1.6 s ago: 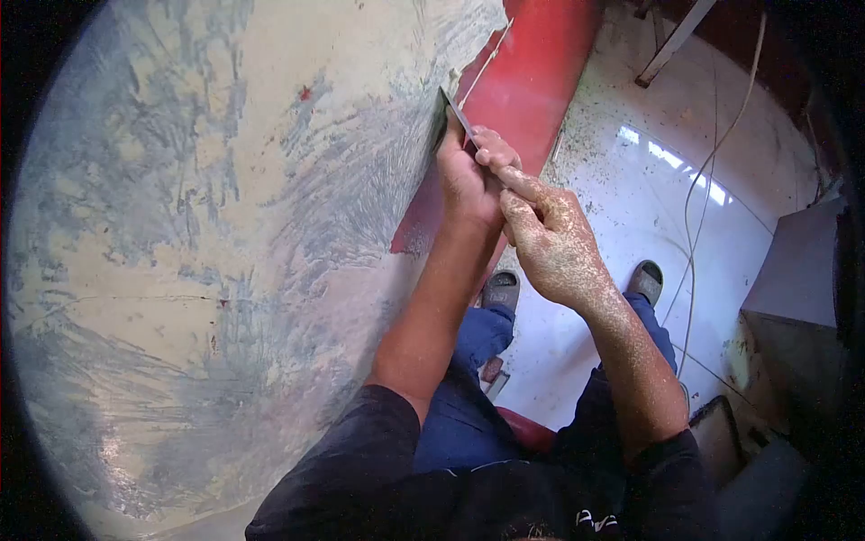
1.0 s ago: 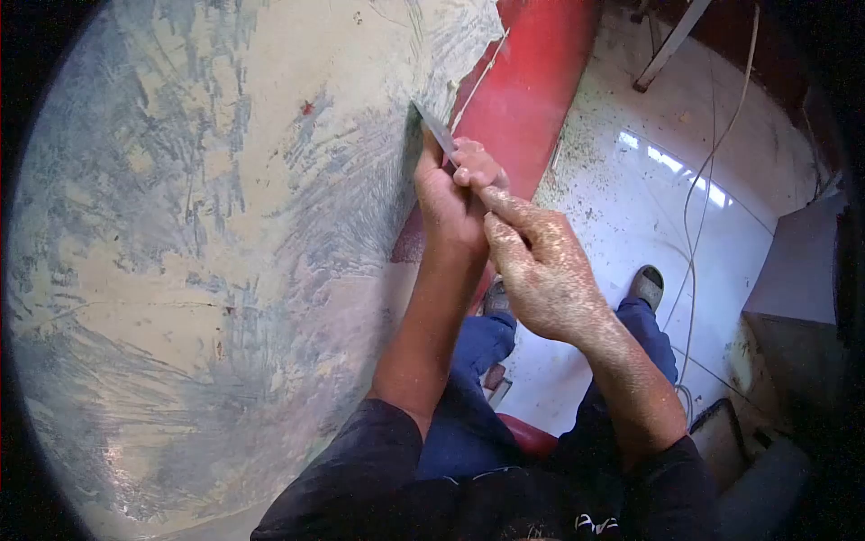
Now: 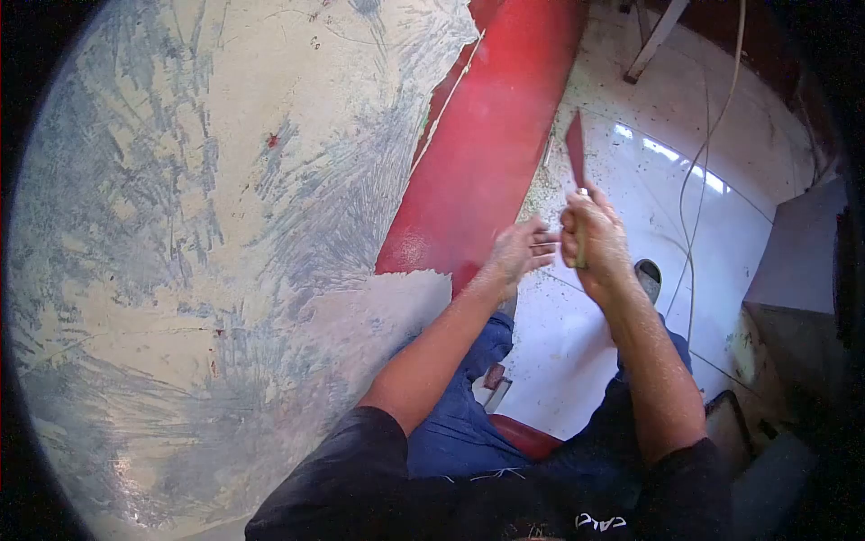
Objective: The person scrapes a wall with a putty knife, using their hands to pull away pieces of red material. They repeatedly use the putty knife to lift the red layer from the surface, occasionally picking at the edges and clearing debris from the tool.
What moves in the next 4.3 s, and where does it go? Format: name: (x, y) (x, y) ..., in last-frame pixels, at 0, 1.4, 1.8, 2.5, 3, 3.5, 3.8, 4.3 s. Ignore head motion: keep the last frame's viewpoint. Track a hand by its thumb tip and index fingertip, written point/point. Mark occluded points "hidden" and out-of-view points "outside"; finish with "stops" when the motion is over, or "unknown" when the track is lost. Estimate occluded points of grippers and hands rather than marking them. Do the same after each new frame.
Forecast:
metal putty knife: (578, 173) (548, 207) (543, 199) (529, 175) (428, 213) (424, 205) (429, 185) (526, 184)
left hand: (526, 202)/(548, 218) (502, 175)/(509, 182) (513, 197)/(525, 201) (519, 204)/(555, 208) (399, 204)/(434, 213) (395, 200)/(427, 213) (399, 183)/(437, 195) (496, 210)/(517, 219)
right hand: (574, 196)/(573, 179) (584, 245)/(574, 202) (550, 245)/(551, 206) (519, 221)/(522, 178) (459, 284)/(448, 244) (452, 280)/(438, 240) (459, 249)/(452, 215) (525, 235)/(526, 204)

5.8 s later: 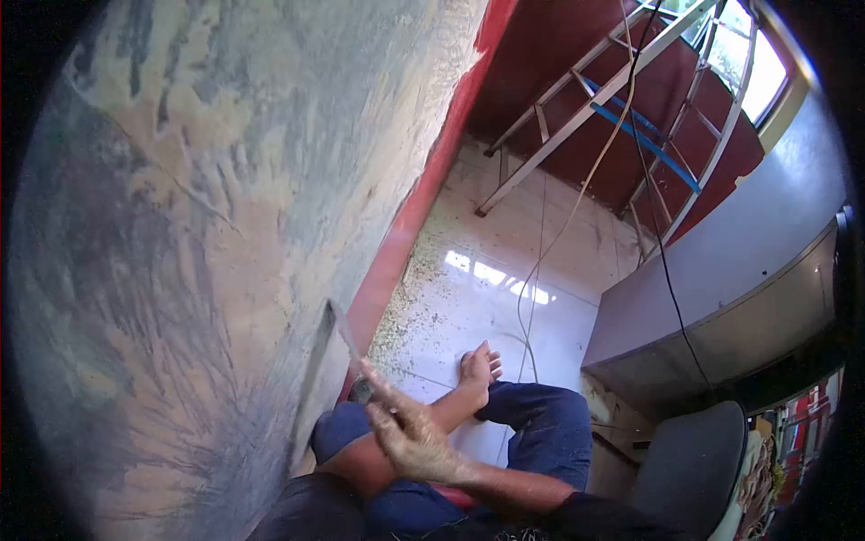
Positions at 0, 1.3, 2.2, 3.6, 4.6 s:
metal putty knife: (354, 354) (394, 306) (387, 299) (387, 296) (392, 284)
left hand: (484, 342)/(491, 350) (369, 277)/(395, 293) (361, 276)/(389, 291) (362, 274)/(390, 288) (373, 267)/(393, 278)
right hand: (384, 368)/(382, 326) (414, 339)/(397, 325) (410, 338)/(396, 329) (406, 338)/(395, 326) (413, 323)/(400, 314)

